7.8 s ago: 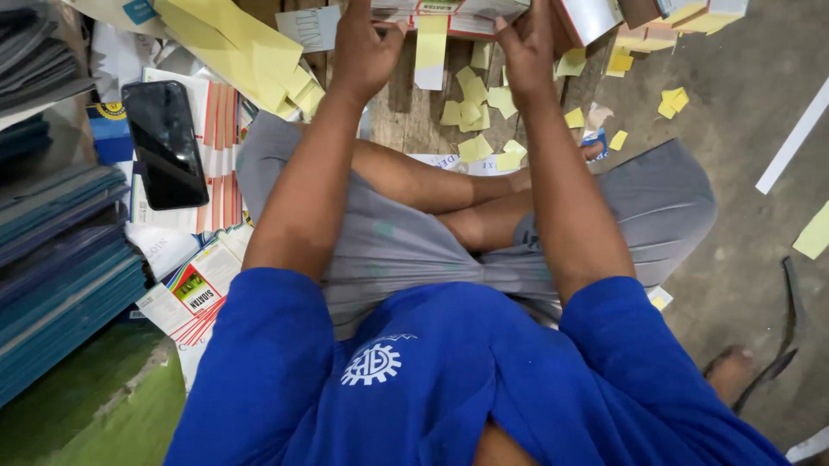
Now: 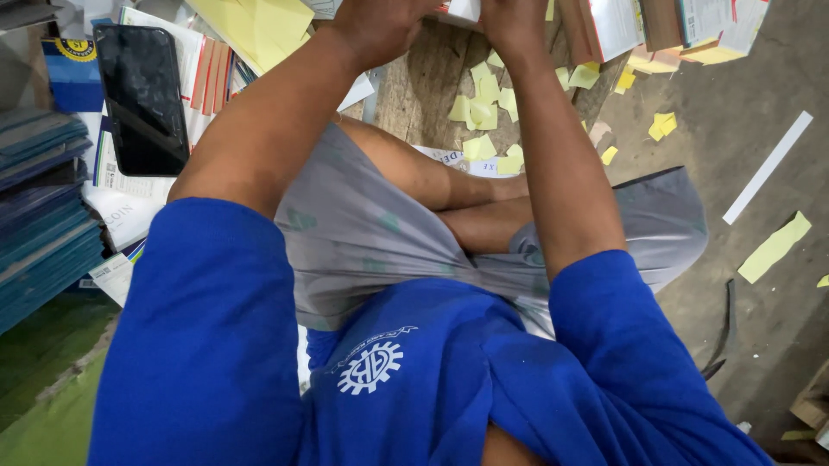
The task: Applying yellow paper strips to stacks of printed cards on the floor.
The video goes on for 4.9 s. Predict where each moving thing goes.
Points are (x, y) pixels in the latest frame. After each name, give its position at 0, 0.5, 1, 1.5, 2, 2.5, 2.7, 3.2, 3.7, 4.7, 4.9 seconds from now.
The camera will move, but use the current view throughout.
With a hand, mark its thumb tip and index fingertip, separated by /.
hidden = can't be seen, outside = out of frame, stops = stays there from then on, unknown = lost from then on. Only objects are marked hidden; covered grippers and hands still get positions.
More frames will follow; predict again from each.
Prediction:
stack of printed cards: hidden (449, 22) outside stops
yellow-backed paper strip: hidden hidden hidden outside outside outside outside outside outside (484, 33) (486, 36)

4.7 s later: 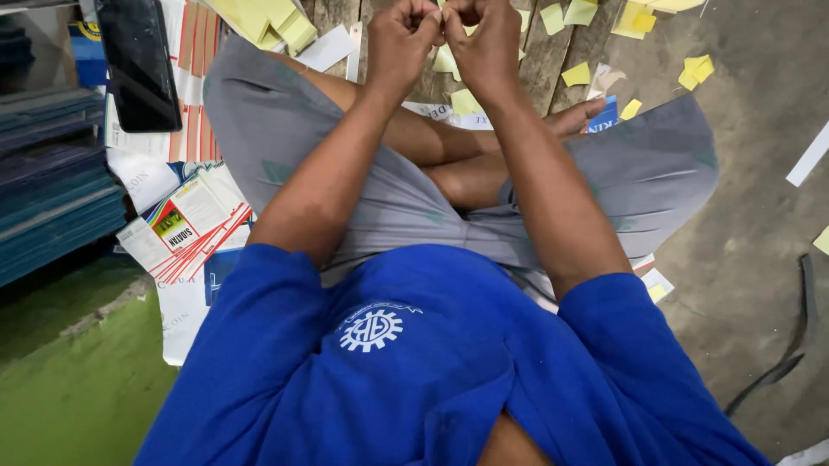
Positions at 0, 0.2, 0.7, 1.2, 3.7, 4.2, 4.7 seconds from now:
yellow-backed paper strip: (440, 4) (443, 7) (442, 3) (442, 3) outside stops
left hand: (437, 11)/(439, 18) (433, 8)/(433, 16) (435, 5)/(434, 9) outside/(433, 4) unknown

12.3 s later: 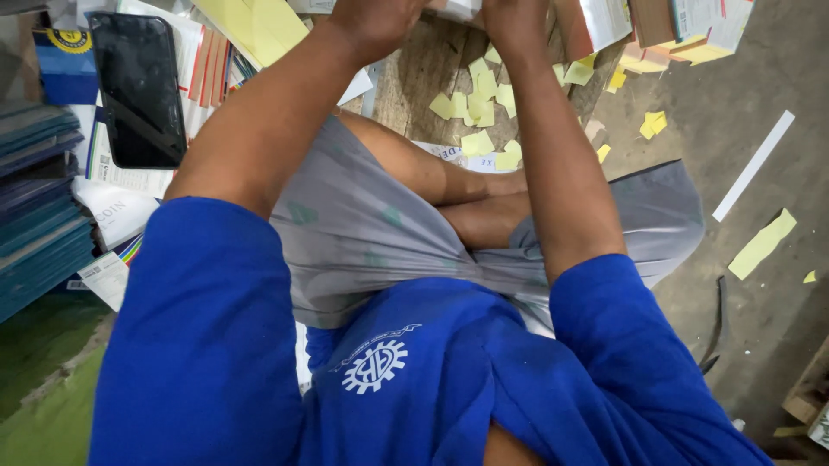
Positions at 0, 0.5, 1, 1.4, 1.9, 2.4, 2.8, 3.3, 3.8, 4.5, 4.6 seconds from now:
stack of printed cards: hidden (455, 10) outside outside outside outside outside outside hidden hidden hidden
yellow-backed paper strip: hidden hidden hidden outside outside outside outside outside outside (484, 5) (483, 5)

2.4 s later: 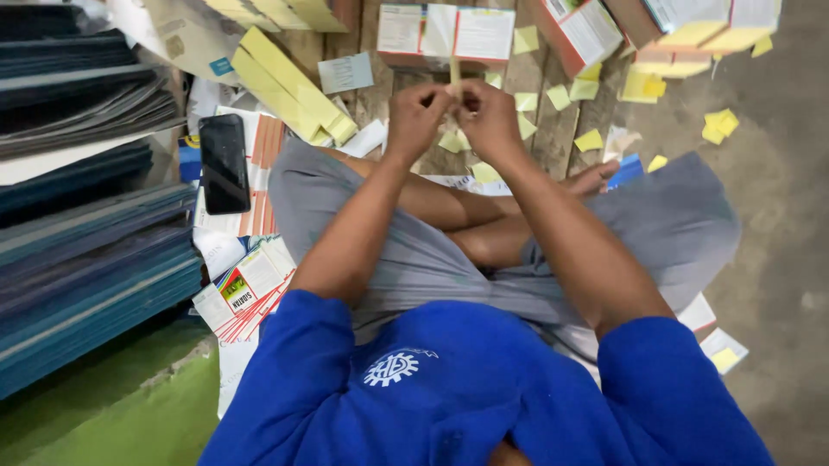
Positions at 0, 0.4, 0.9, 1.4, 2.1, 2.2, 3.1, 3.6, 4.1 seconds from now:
yellow-backed paper strip: (455, 62) (476, 50) (455, 66) (448, 84) (448, 94) stops
left hand: (448, 89)/(447, 94) (457, 108)/(455, 112) (449, 101)/(448, 112) (447, 105)/(449, 110) (448, 108)/(448, 109) (448, 109)/(449, 108) (447, 106)/(444, 109) (448, 104)/(446, 108) (436, 86)/(440, 99)
right hand: (450, 111)/(450, 88) (473, 93)/(478, 85) (455, 99)/(464, 75) (453, 101)/(455, 78) (454, 100)/(468, 90) (455, 100)/(467, 93) (456, 96)/(466, 90) (455, 94)/(456, 95) (497, 82)/(495, 90)

